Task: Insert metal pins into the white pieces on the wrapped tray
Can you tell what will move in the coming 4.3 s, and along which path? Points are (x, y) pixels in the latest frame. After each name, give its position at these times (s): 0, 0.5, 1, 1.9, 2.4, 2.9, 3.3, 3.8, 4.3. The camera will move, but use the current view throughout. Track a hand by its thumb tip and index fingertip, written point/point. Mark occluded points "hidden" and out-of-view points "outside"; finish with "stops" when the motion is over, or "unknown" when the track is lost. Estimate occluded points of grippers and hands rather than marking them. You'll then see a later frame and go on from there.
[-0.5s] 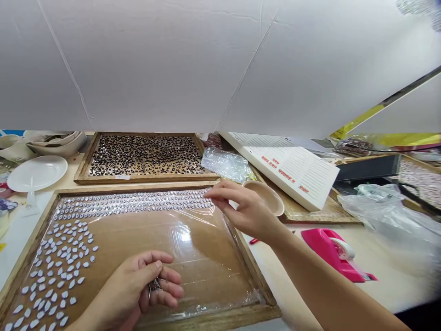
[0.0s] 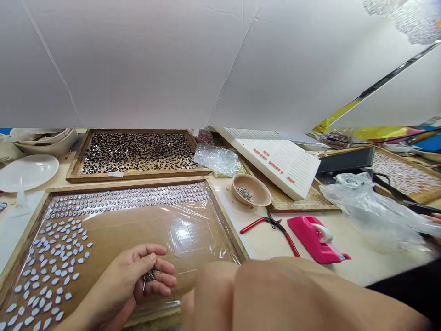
bunch of small metal pins: (147, 275) (146, 277) (145, 279) (155, 286) (157, 289) (158, 293) (158, 293) (157, 294) (149, 279)

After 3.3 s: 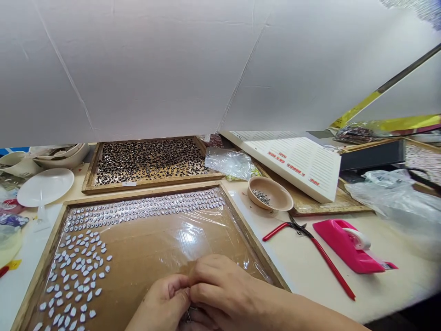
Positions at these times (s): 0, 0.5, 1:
bunch of small metal pins: (187, 314) (187, 315) (176, 298)
left hand: (208, 286)/(215, 293) (201, 285)/(205, 292) (202, 301)/(194, 284)
right hand: (198, 307)/(199, 308) (210, 291)/(206, 298) (225, 194)/(222, 195)

